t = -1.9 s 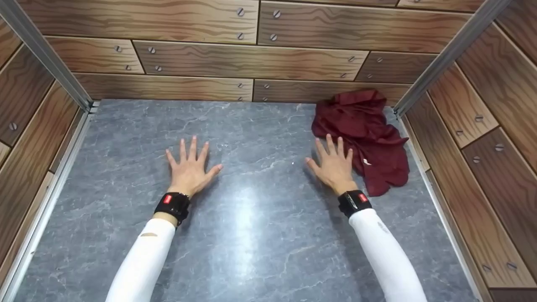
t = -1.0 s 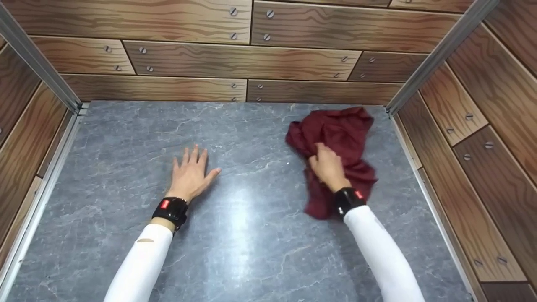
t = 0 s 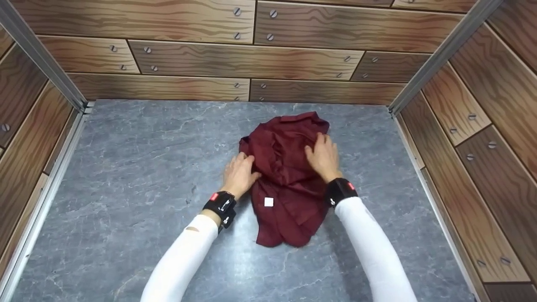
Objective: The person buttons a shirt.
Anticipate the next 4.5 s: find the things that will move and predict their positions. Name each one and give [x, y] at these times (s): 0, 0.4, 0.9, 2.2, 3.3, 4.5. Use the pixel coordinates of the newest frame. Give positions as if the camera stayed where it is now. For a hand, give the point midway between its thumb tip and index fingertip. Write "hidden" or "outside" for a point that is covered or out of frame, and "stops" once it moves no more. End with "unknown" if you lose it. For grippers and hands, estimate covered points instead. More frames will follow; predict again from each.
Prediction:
maroon short-sleeved shirt: [287, 174] [284, 181] [270, 167] [253, 167] [253, 176] [248, 174]
left hand: [266, 171] [263, 163] [245, 139] [225, 150] [223, 155] [254, 141]
right hand: [319, 144] [321, 151] [332, 138] [320, 160] [322, 173] [289, 151]

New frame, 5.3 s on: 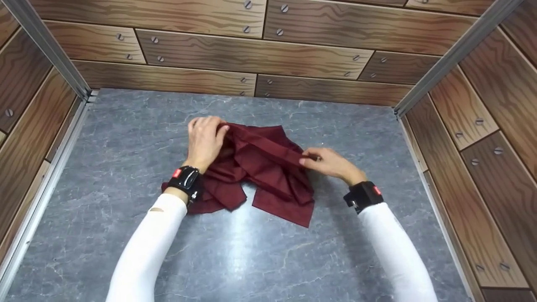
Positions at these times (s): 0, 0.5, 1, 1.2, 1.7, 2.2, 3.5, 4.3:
maroon short-sleeved shirt: [250, 166] [259, 165] [252, 170] [250, 173] [240, 170] [271, 208] [264, 197] [263, 196]
left hand: [237, 130] [256, 157] [281, 146] [270, 146] [251, 150] [267, 155] [262, 136] [233, 144]
right hand: [309, 165] [324, 134] [288, 147] [284, 145] [292, 173] [304, 139] [300, 129] [295, 161]

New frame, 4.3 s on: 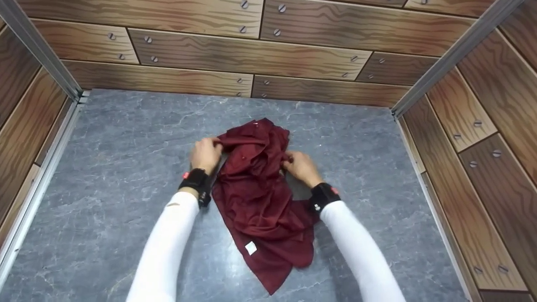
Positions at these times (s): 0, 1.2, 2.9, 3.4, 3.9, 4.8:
maroon short-sleeved shirt: [260, 200] [258, 163] [251, 152] [243, 154] [245, 175] [253, 200]
left hand: [229, 146] [230, 175] [251, 173] [228, 163] unknown
right hand: [293, 163] [296, 176] [285, 164] [318, 144] [321, 174] [310, 162]

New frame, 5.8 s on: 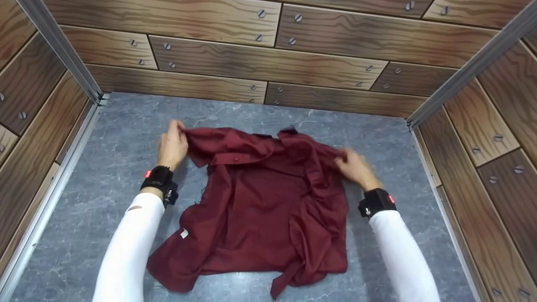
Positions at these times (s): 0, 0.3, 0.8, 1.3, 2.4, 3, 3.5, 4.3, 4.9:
maroon short-sleeved shirt: [260, 206] [259, 207] [261, 208] [258, 224] [261, 218] [265, 202] stops
left hand: [196, 137] [211, 158] [207, 140] [223, 160] [250, 162] [241, 122] [200, 158] [189, 153] [234, 160]
right hand: [344, 157] [344, 161] [342, 154] [328, 170] [318, 172] [332, 137] [362, 170] [366, 164] [313, 169]

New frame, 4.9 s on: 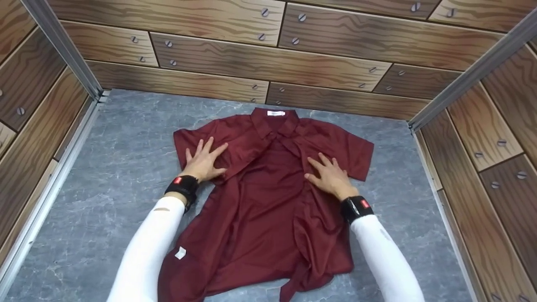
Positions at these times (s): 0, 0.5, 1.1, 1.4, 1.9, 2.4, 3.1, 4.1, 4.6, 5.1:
maroon short-sleeved shirt: [264, 200] [266, 198] [267, 195] [268, 194] [268, 192] [268, 192] [271, 194] stops
left hand: [235, 160] [222, 142] [226, 150] [235, 167] [239, 155] [226, 179] [259, 190] [251, 217] [275, 227] [297, 231]
right hand: [314, 170] [316, 166] [318, 161] [320, 165] [309, 174] [312, 188] [314, 192] [284, 170] [275, 157] [290, 159]

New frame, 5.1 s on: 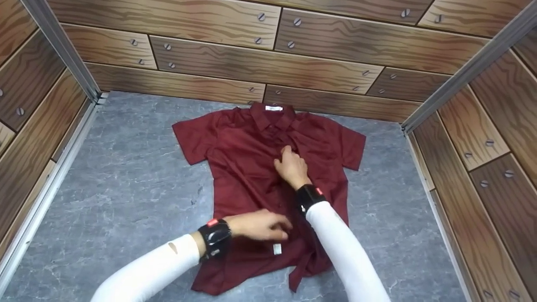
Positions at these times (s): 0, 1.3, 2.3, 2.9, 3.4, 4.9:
maroon short-sleeved shirt: [270, 193] [264, 193] [263, 194] [262, 193] [264, 194] [266, 161]
left hand: [294, 230] [219, 161] [275, 177] [283, 176] [243, 176] [215, 178]
right hand: [286, 160] [259, 196] [299, 172] [283, 183] [332, 188] [341, 187]

